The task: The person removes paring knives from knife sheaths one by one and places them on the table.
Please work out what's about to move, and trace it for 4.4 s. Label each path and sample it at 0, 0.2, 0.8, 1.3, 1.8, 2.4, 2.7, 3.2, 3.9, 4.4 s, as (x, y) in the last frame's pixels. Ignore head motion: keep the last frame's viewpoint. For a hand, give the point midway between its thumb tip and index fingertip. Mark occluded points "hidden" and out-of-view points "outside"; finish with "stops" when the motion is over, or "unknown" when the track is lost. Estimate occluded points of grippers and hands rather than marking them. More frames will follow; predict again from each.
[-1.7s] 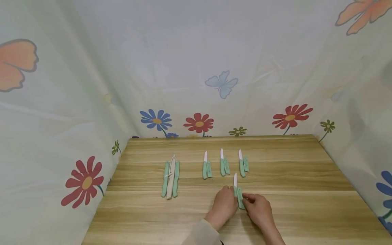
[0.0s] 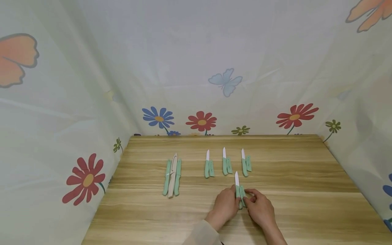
green-handled paring knife: (177, 182) (177, 182) (177, 182) (177, 182) (177, 182) (177, 182) (177, 182) (177, 182) (182, 184) (185, 187)
left hand: (239, 189) (239, 189) (239, 188) (237, 188) (229, 192) (198, 182) (190, 181) (189, 181) stops
right hand: (246, 192) (247, 192) (246, 191) (247, 190) (248, 190) (219, 189) (207, 182) (193, 178) (193, 181) (197, 183)

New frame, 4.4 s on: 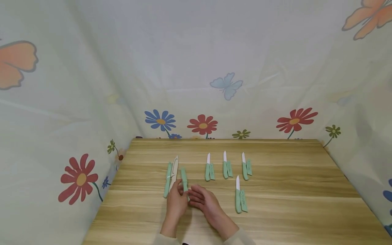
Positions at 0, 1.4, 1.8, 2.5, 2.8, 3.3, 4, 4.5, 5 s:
green-handled paring knife: (186, 189) (210, 200) (217, 205) (220, 206) (221, 207) stops
green knife sheath: (184, 176) (210, 182) (218, 186) (221, 187) (221, 188) (221, 188) (222, 188) (222, 187) (224, 185)
left hand: (187, 183) (213, 194) (220, 201) (224, 207) (225, 208) (225, 208) (225, 208) (225, 208) (227, 211)
right hand: (198, 185) (215, 188) (221, 186) (223, 188) (223, 188) (223, 188) (224, 188) (224, 186) (226, 183)

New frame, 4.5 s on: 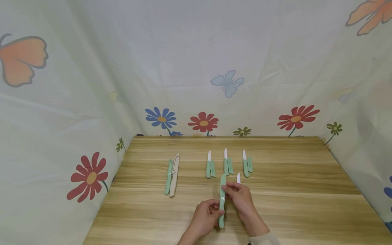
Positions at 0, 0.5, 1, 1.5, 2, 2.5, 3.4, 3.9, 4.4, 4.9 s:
green-handled paring knife: (222, 205) (223, 207) (225, 208) (222, 208) (221, 206) (219, 203) (217, 196) stops
green knife sheath: (223, 185) (225, 183) (228, 179) (232, 177) (227, 184) (225, 188) (222, 196) (222, 200) stops
left hand: (226, 206) (227, 209) (228, 211) (226, 211) (225, 207) (223, 205) (222, 198) stops
right hand: (225, 184) (227, 181) (230, 178) (234, 176) (229, 183) (227, 186) (224, 195) (224, 200) stops

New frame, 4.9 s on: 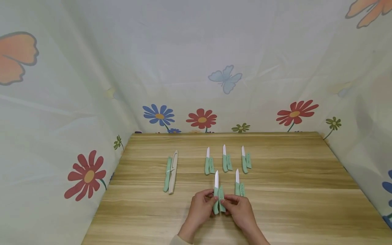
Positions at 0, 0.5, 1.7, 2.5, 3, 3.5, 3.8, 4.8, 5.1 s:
left hand: (220, 192) (221, 192) (217, 187) (217, 186) (217, 185) (217, 185) (218, 185) (202, 183) (186, 179)
right hand: (224, 196) (226, 194) (225, 192) (225, 191) (225, 191) (225, 191) (225, 191) (211, 189) (201, 190)

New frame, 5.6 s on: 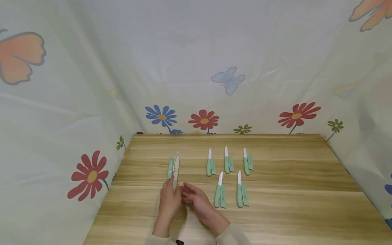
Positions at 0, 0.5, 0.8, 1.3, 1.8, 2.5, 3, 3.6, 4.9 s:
beige-handled knife: (175, 177) (176, 178) (179, 179) (182, 180) (190, 178) (204, 184) (216, 188) (222, 190) (224, 189)
beige knife sheath: (176, 162) (177, 163) (179, 164) (182, 166) (190, 161) (203, 163) (215, 167) (220, 168) (222, 167)
left hand: (179, 178) (179, 179) (179, 180) (183, 180) (191, 181) (208, 190) (219, 196) (225, 197) (227, 196)
right hand: (188, 188) (184, 190) (186, 190) (191, 189) (198, 185) (208, 187) (218, 193) (223, 193) (225, 192)

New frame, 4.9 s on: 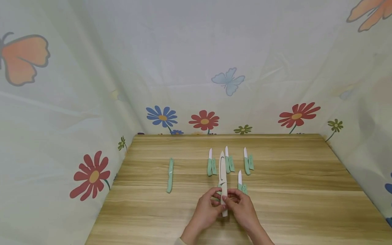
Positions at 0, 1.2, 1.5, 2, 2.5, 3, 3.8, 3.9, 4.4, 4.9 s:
beige-handled knife: (224, 189) (225, 194) (225, 194) (224, 194) (223, 196) (224, 197) (219, 204) (219, 205) (219, 208) (223, 206)
beige knife sheath: (222, 167) (222, 172) (223, 172) (223, 172) (223, 174) (222, 170) (216, 163) (216, 162) (211, 159) (212, 164)
left hand: (227, 196) (227, 174) (228, 175) (229, 175) (229, 177) (226, 172) (222, 165) (221, 165) (217, 161) (218, 166)
right hand: (226, 192) (227, 197) (228, 197) (226, 197) (225, 198) (224, 201) (221, 211) (221, 212) (221, 215) (225, 211)

